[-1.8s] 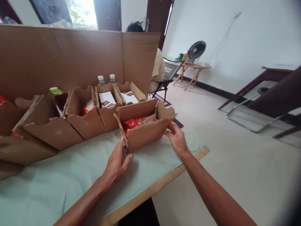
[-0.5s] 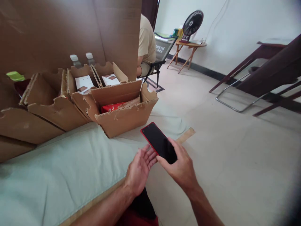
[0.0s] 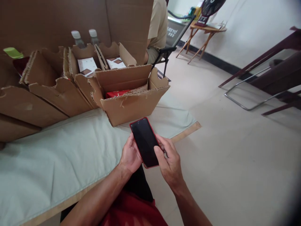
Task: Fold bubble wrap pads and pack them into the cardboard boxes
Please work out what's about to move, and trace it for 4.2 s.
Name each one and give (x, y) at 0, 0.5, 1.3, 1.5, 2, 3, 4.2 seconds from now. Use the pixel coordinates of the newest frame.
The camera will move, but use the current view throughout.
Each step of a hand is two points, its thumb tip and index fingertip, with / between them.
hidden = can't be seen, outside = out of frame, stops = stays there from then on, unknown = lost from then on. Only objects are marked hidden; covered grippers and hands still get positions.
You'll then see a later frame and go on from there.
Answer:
cardboard box with red snack packets: (129, 95) (129, 95) (129, 95) (129, 95) (129, 95) (129, 95) (136, 96)
smartphone in red case: (145, 143) (146, 143) (148, 143) (149, 144) (150, 145) (169, 97) hidden
left hand: (134, 133)/(146, 129) (134, 133)/(147, 133) (135, 133)/(146, 133) (136, 133)/(147, 133) (137, 134)/(148, 134) (141, 134)/(153, 136) (128, 128)/(115, 113)
right hand: (157, 146)/(155, 134) (156, 143)/(153, 134) (164, 155)/(155, 157) (163, 156)/(154, 156) (166, 157)/(156, 156) (175, 96)/(172, 99) (155, 109)/(155, 104)

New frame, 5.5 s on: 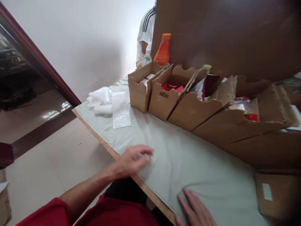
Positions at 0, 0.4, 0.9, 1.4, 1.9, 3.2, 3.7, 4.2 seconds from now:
short bubble wrap sheet: (121, 112) (119, 111) (163, 169) (209, 206) (205, 200) (201, 188) (215, 198) (226, 196)
left hand: (149, 159)/(154, 155) (115, 120)/(117, 119) (150, 169)/(151, 177) (163, 181)/(170, 168) (168, 164)/(168, 154) (159, 177)/(166, 169) (169, 162)/(173, 167) (166, 183)/(191, 184)

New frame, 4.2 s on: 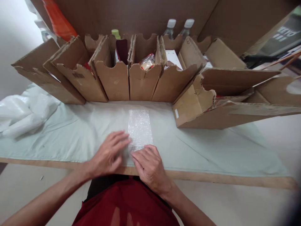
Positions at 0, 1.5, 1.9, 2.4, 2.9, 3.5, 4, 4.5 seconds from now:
cardboard box with red snack packets: (230, 102) (230, 102) (230, 102) (230, 102) (230, 102) (230, 102) (230, 102) (242, 106)
short bubble wrap sheet: (141, 131) (139, 138) (140, 137) (139, 138) (137, 143) (148, 154) (194, 162) (203, 139)
left hand: (119, 149)/(132, 137) (127, 149)/(131, 145) (129, 144)/(131, 138) (129, 140)/(132, 135) (131, 147)/(131, 139) (147, 161)/(151, 153) (170, 149)/(177, 135) (220, 116)/(235, 120)
right hand: (136, 156)/(129, 158) (144, 149)/(139, 147) (144, 151)/(141, 146) (146, 148)/(143, 141) (143, 146)/(140, 141) (146, 154)/(144, 148) (203, 158)/(200, 153) unknown

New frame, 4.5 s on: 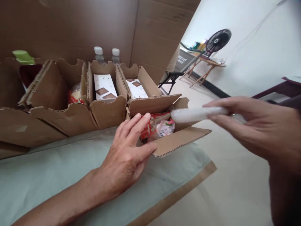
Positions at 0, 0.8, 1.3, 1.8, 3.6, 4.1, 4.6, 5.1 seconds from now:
cardboard box with red snack packets: (165, 126) (167, 127) (164, 125) (158, 150) hidden (162, 193) (191, 175) (188, 144)
short bubble wrap sheet: (138, 181) (147, 139) (150, 139) stops
left hand: (147, 148)/(158, 149) (142, 150)/(159, 150) (137, 156)/(119, 126) (129, 186)/(122, 147) unknown

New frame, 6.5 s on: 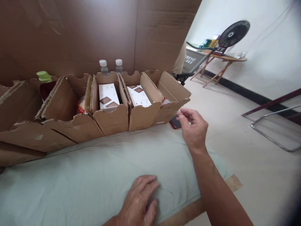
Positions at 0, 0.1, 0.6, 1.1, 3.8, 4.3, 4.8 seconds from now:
cardboard box with white carton: (141, 102) (141, 102) (146, 125) (198, 203) (128, 122) stops
long bubble wrap strip: hidden hidden hidden hidden outside (62, 218) (67, 222)
left hand: (151, 200)/(161, 183) (151, 201)/(161, 184) (125, 201)/(131, 185) (133, 185)/(130, 151) unknown
right hand: (175, 115)/(175, 108) (162, 116)/(161, 102) (160, 148)/(151, 148) unknown

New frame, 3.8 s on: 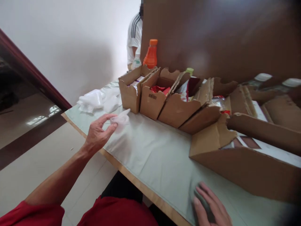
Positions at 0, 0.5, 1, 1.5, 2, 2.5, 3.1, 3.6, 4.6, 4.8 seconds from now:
long bubble wrap strip: (119, 129) (186, 177) (206, 188) (206, 193) (197, 186) (189, 182) (187, 183) (220, 190) (191, 183) (195, 186)
left hand: (117, 123)/(118, 118) (174, 151)/(170, 139) (173, 169)/(170, 171) (158, 157)/(155, 159) (184, 184)/(190, 162) (163, 170)/(166, 154) (156, 149)/(159, 147) (157, 154)/(159, 157) (166, 176)/(172, 163) (166, 175)/(172, 163)
right hand: (194, 197)/(194, 186) (205, 182)/(198, 179) outside outside (203, 187)/(216, 172) (220, 207)/(230, 195) (250, 210)/(236, 193) outside (211, 206)/(217, 191) outside/(256, 216)

